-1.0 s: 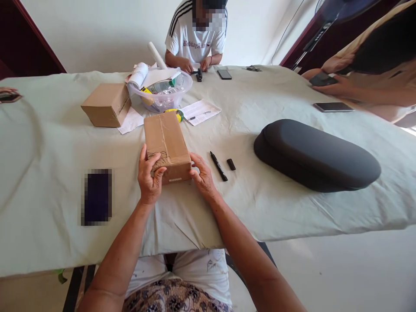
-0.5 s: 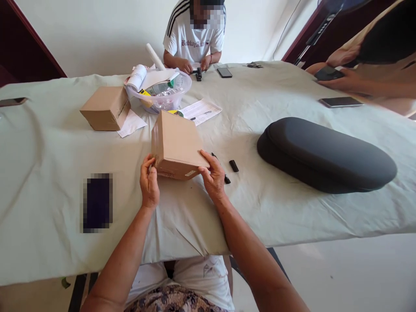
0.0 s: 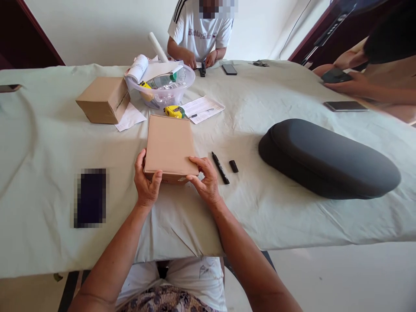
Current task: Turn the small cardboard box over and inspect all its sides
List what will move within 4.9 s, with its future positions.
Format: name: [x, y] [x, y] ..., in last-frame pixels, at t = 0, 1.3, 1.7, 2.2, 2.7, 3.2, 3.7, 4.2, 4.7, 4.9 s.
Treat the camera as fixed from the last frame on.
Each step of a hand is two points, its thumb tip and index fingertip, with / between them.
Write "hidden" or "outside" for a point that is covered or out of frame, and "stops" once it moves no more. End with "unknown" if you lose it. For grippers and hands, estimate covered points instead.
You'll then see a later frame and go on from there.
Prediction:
small taped cardboard box with black scribbles: [170, 149] [170, 144] [172, 148] [174, 153] [165, 171] [163, 179] [164, 181] [151, 172] [171, 166] [166, 163]
left hand: [161, 172]/[144, 151] [173, 166]/[151, 149] [171, 170]/[150, 152] [165, 171]/[149, 155] [153, 195]/[138, 175] [152, 207]/[135, 183] [153, 209]/[137, 184] [120, 210]/[120, 185] [150, 201]/[150, 185] [148, 198]/[146, 185]
right hand: [187, 175]/[187, 159] [191, 167]/[191, 152] [180, 171]/[190, 154] [187, 177]/[190, 159] [175, 200]/[181, 180] [182, 211]/[182, 186] [184, 210]/[191, 181] [183, 202]/[182, 181] [186, 197]/[191, 180] [181, 194]/[181, 177]

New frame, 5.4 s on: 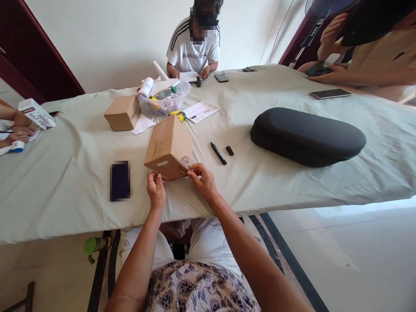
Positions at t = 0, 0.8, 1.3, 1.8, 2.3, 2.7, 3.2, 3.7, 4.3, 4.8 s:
small taped cardboard box with black scribbles: [169, 149] [177, 153] [182, 159] [176, 162] [177, 160] [175, 158] [171, 160] [172, 160] [172, 158] [171, 156]
left hand: [159, 173]/[158, 175] [155, 173]/[157, 171] [152, 173]/[144, 166] [159, 177]/[149, 167] [167, 175]/[149, 167] [172, 174]/[145, 165] [173, 176]/[143, 169] [158, 175]/[141, 167] [158, 173]/[145, 168] [156, 175]/[147, 168]
right hand: [188, 171]/[190, 171] [195, 166]/[201, 156] [216, 159]/[212, 162] [205, 165]/[206, 165] [193, 169]/[205, 163] [192, 167]/[202, 155] [175, 173]/[196, 159] [202, 173]/[197, 169] [203, 174]/[199, 169] [201, 174]/[200, 167]

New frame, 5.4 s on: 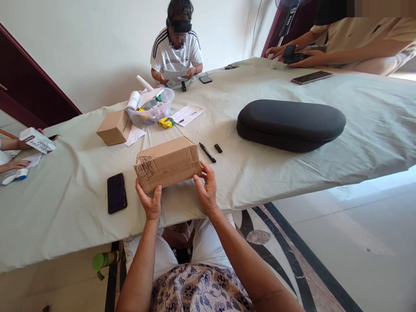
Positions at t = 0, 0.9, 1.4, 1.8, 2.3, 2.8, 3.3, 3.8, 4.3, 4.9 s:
small taped cardboard box with black scribbles: [167, 165] [168, 162] [166, 157] [164, 155] [163, 152] [165, 150] [164, 151] [162, 152] [165, 167] [163, 160]
left hand: [158, 185]/[137, 176] [159, 182]/[141, 176] [151, 165]/[129, 164] [157, 162]/[137, 156] [160, 165]/[150, 158] [160, 166]/[151, 159] [159, 166]/[149, 160] [157, 165]/[147, 158] [160, 185]/[149, 176] [160, 166]/[148, 167]
right hand: [196, 176]/[199, 162] [187, 175]/[196, 163] [184, 161]/[200, 151] [173, 160]/[187, 142] [165, 157]/[181, 149] [174, 153]/[181, 150] [174, 154]/[180, 149] [173, 153]/[179, 148] [178, 171]/[184, 166] [168, 164]/[182, 158]

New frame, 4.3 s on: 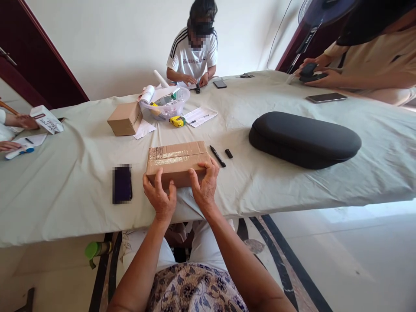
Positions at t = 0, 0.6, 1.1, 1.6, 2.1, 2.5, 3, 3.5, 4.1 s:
small taped cardboard box with black scribbles: [178, 163] [176, 156] [177, 155] [178, 157] [177, 157] [176, 163] [174, 157] stops
left hand: [170, 181]/[159, 170] [173, 161]/[161, 161] [161, 169]/[160, 163] [161, 169]/[153, 161] [152, 183]/[153, 183] [149, 186]/[149, 183] [165, 170]/[146, 164] [177, 164]/[153, 160] [172, 164]/[148, 159]
right hand: [192, 169]/[198, 164] [182, 160]/[196, 157] [201, 161]/[198, 157] [203, 164]/[207, 155] [201, 175]/[201, 176] [204, 179]/[205, 180] [196, 166]/[205, 161] [183, 163]/[203, 156] [192, 159]/[203, 156]

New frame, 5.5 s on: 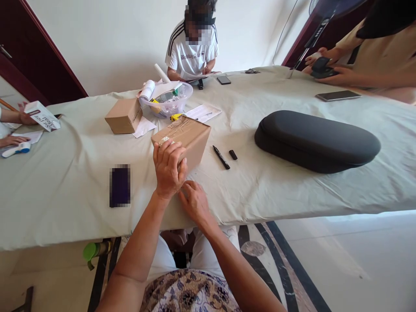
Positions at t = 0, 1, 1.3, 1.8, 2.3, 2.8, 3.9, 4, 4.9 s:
small taped cardboard box with black scribbles: [183, 146] [180, 146] [181, 147] [177, 146] [177, 145] [177, 145] [168, 146] [168, 146] [177, 152]
left hand: [182, 159]/[182, 151] [170, 145]/[170, 148] [171, 150]/[170, 148] [167, 150]/[165, 148] [169, 148]/[167, 146] [168, 147]/[167, 144] [151, 154]/[152, 151] [149, 155]/[150, 152] [145, 169]/[144, 160]
right hand: [180, 189]/[178, 186] [206, 133]/[203, 130] [204, 150]/[200, 147] [199, 163]/[196, 158] [201, 167]/[195, 159] [202, 167]/[195, 161] [199, 169]/[193, 159] [199, 169]/[193, 159] [204, 153]/[209, 144]

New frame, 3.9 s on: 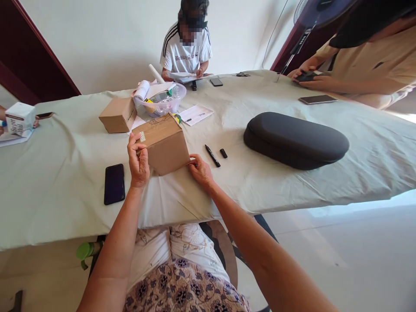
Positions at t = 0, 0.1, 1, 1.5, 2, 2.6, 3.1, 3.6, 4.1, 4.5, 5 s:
small taped cardboard box with black scribbles: [162, 145] [162, 144] [170, 150] [169, 151] [169, 152] [169, 152] [167, 152] [169, 155] [166, 150] [167, 153] [183, 147]
left hand: [145, 151]/[146, 148] [143, 152]/[144, 149] [139, 166]/[138, 158] [146, 173]/[144, 166] [151, 174]/[145, 164] [164, 173]/[145, 167] [162, 173]/[141, 165] [163, 177]/[140, 168] [154, 173]/[140, 165] [148, 177]/[145, 174] [167, 178]/[167, 177]
right hand: [192, 166]/[187, 157] [191, 166]/[186, 157] [196, 151]/[200, 142] [192, 168]/[192, 170] [189, 171]/[190, 170] [176, 173]/[190, 167] [182, 169]/[193, 167] [174, 173]/[196, 165] [196, 166]/[194, 166] [193, 172]/[191, 171] [206, 158]/[212, 153]

